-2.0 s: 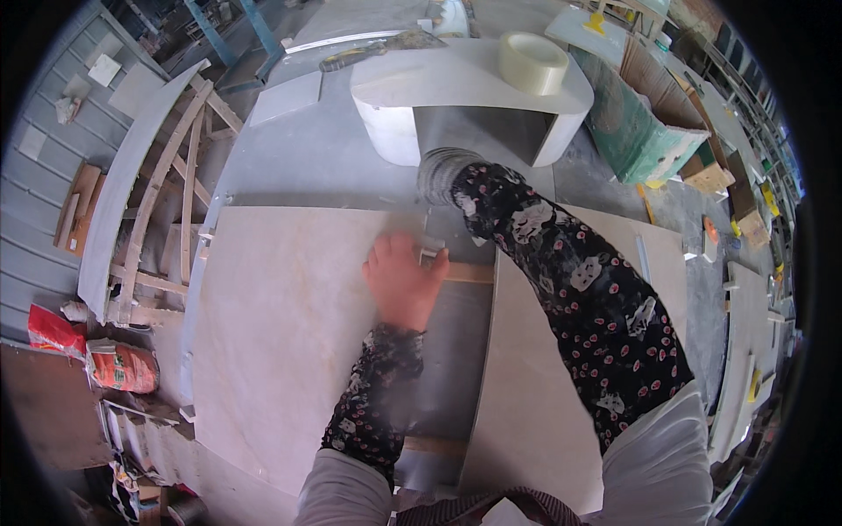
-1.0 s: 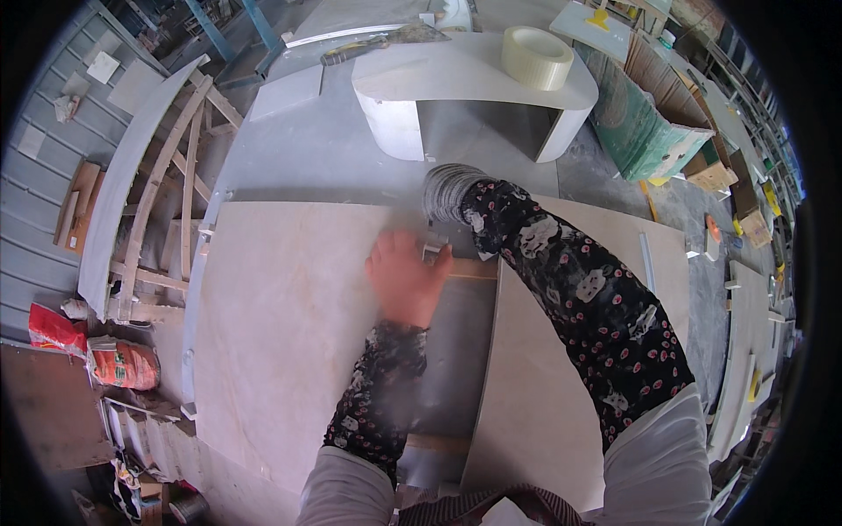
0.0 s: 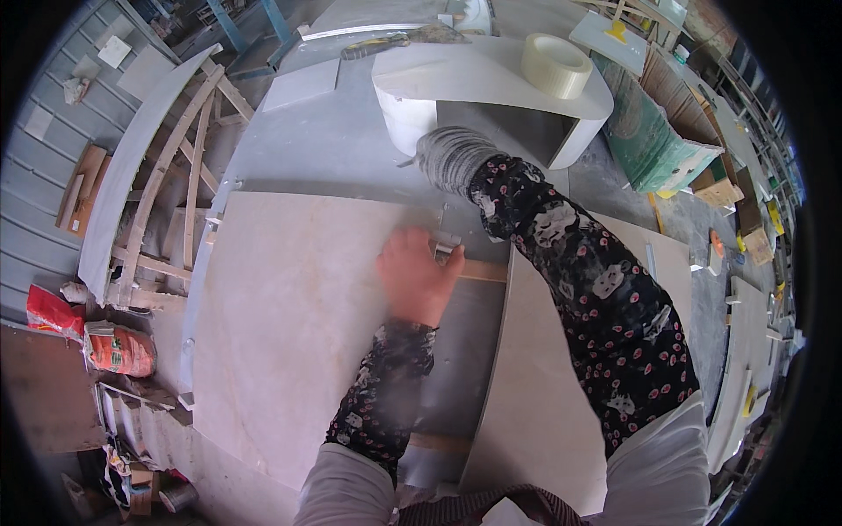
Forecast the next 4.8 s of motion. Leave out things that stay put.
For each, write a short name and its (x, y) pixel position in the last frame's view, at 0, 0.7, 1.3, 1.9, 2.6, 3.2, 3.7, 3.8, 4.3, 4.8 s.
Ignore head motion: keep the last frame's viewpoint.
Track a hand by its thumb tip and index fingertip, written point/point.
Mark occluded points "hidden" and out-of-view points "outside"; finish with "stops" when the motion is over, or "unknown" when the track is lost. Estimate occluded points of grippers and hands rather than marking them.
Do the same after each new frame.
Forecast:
thin metal scraper blade: (407, 163) (443, 177) (486, 194) (514, 220) (542, 217) (542, 240) (538, 214) (537, 214) (546, 232) (547, 243)
left hand: (454, 250)/(426, 239) (462, 252)/(429, 237) (461, 252)/(429, 230) (467, 232)/(439, 217) (464, 225)/(450, 221) (470, 214)/(460, 212) stops
right hand: (428, 164)/(431, 162) (403, 193)/(404, 195) (501, 194)/(505, 188) (535, 219)/(516, 212) (543, 217)/(537, 213) (552, 244)/(548, 237) (540, 213)/(542, 204) (538, 217)/(535, 208) (545, 228)/(544, 222) (551, 242)/(547, 234)

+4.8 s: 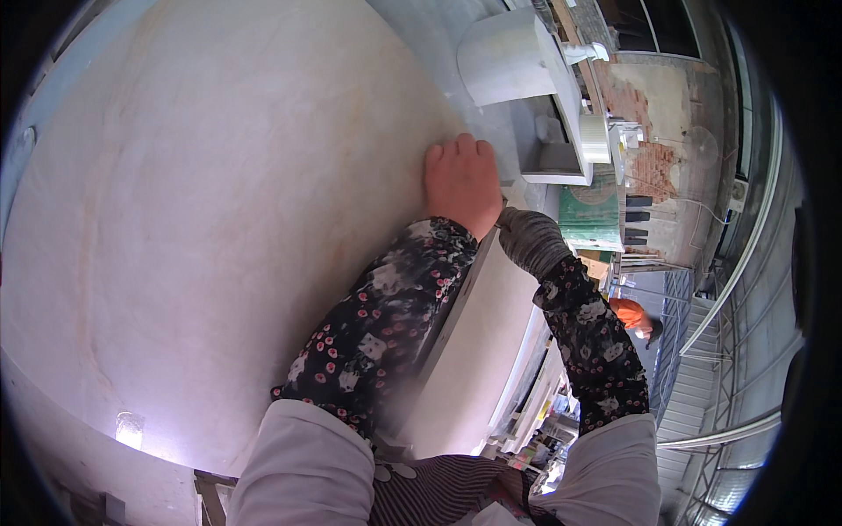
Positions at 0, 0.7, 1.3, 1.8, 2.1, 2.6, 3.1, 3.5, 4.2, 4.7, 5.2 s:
thin metal scraper blade: (499, 226) (488, 246) (478, 261) (469, 274) (493, 237) (469, 282) (491, 234) (462, 288) (433, 347) (447, 330) (426, 370)
right hand: (506, 228)/(500, 219) (497, 248)/(494, 241) (499, 236)/(501, 235) (476, 285)/(475, 278) (500, 248)/(495, 237) (481, 294)/(479, 286) (500, 246)/(495, 240) (476, 301)/(472, 286) (450, 370)/(439, 344) (463, 350)/(459, 331) (437, 395)/(427, 365)

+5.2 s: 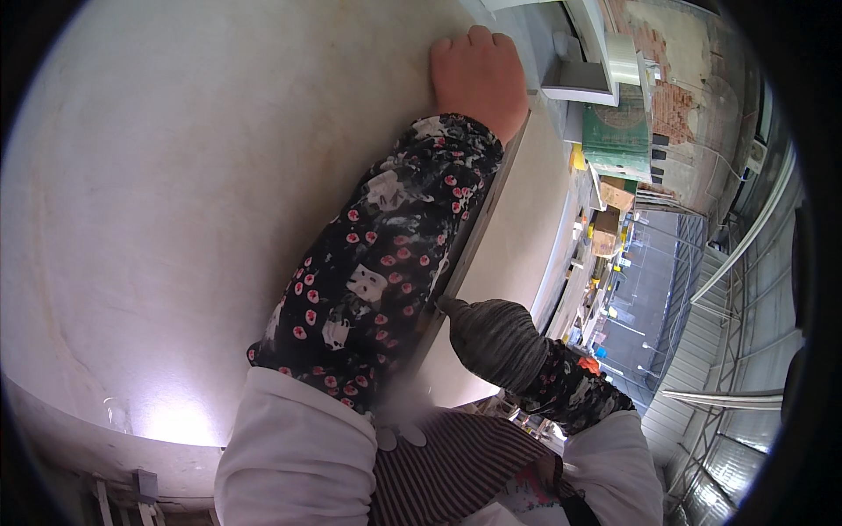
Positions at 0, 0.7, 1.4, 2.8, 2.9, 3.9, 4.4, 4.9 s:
thin metal scraper blade: (442, 304) (444, 310) (442, 316) (426, 309) (424, 318) (400, 403) (404, 395) (409, 386)
left hand: (503, 68)/(494, 61) (504, 81)/(503, 56) (507, 109)/(507, 91) (477, 124)/(473, 91) (480, 157)/(463, 119) (376, 399)/(379, 391) (387, 392)/(391, 381) (390, 383)/(396, 372)
right hand: (455, 333)/(442, 299) (470, 325)/(459, 302) (459, 352)/(451, 313) (436, 340)/(425, 326) (433, 340)/(422, 328) (423, 414)/(422, 400) (438, 408)/(429, 394) (444, 402)/(435, 390)

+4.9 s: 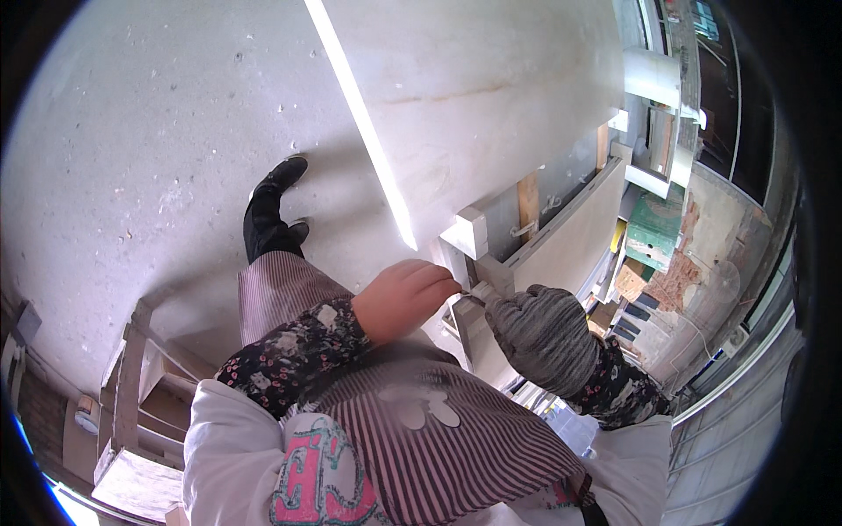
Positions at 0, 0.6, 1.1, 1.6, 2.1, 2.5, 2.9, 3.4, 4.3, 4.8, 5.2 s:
thin metal scraper blade: (474, 299) (490, 283) (501, 276) (493, 281) (475, 281) (469, 300) (482, 294) (482, 296) (533, 306) (519, 287) (535, 276)
left hand: (436, 301)/(454, 287) (458, 289)/(472, 276) (469, 278)/(476, 265) (439, 252)/(436, 245) (452, 286)/(460, 273) (441, 296)/(452, 285) (438, 307)/(469, 287) (428, 311)/(468, 287) (429, 352)/(421, 345) (588, 190)/(587, 181) (585, 189)/(592, 172)
right hand: (504, 331)/(502, 312) (513, 313)/(507, 292) (519, 295)/(521, 282) (499, 304)/(496, 284) (504, 317)/(496, 284) (504, 333)/(494, 311) (508, 326)/(499, 307) (511, 326)/(505, 302) (551, 318)/(547, 309) (527, 299)/(523, 295) (541, 291)/(537, 286)

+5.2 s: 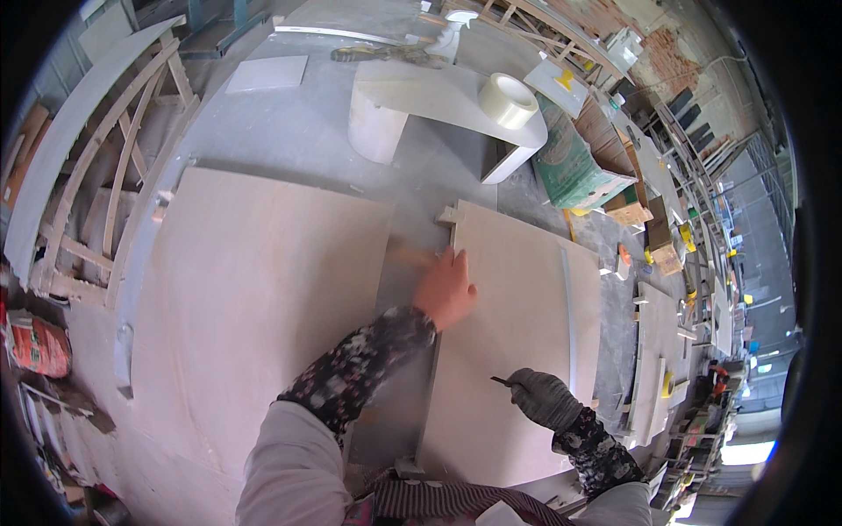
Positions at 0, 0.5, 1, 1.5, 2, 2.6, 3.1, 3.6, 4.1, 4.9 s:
thin metal scraper blade: (501, 381) (485, 220) (459, 207) (459, 211) (460, 191) (465, 211) stops
left hand: (469, 283)/(462, 256) (450, 243)/(441, 212) (454, 255)/(442, 222) (455, 258)/(442, 222) (455, 259)/(443, 222) (473, 274)/(443, 221) stops
right hand: (514, 387)/(512, 382) (498, 225)/(498, 216) (463, 204)/(467, 200) (467, 211)/(469, 205) (475, 193)/(466, 189) (477, 209)/(473, 204) (479, 203)/(473, 200) (474, 202)/(470, 197) (477, 205)/(473, 200) (482, 206)/(478, 203)

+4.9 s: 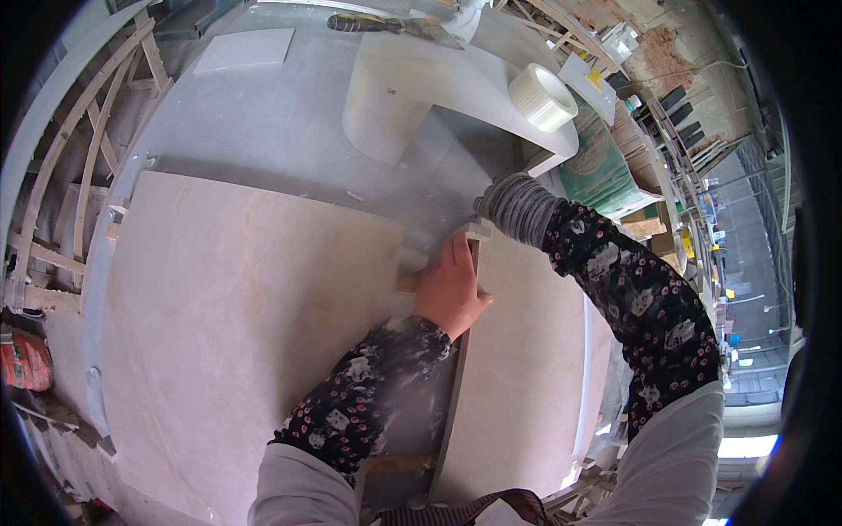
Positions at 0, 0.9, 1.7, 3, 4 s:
right hand: (497, 214)/(492, 210) (485, 208)/(481, 206) (496, 213)/(490, 205) (537, 229)/(527, 223) (527, 228)/(522, 225)

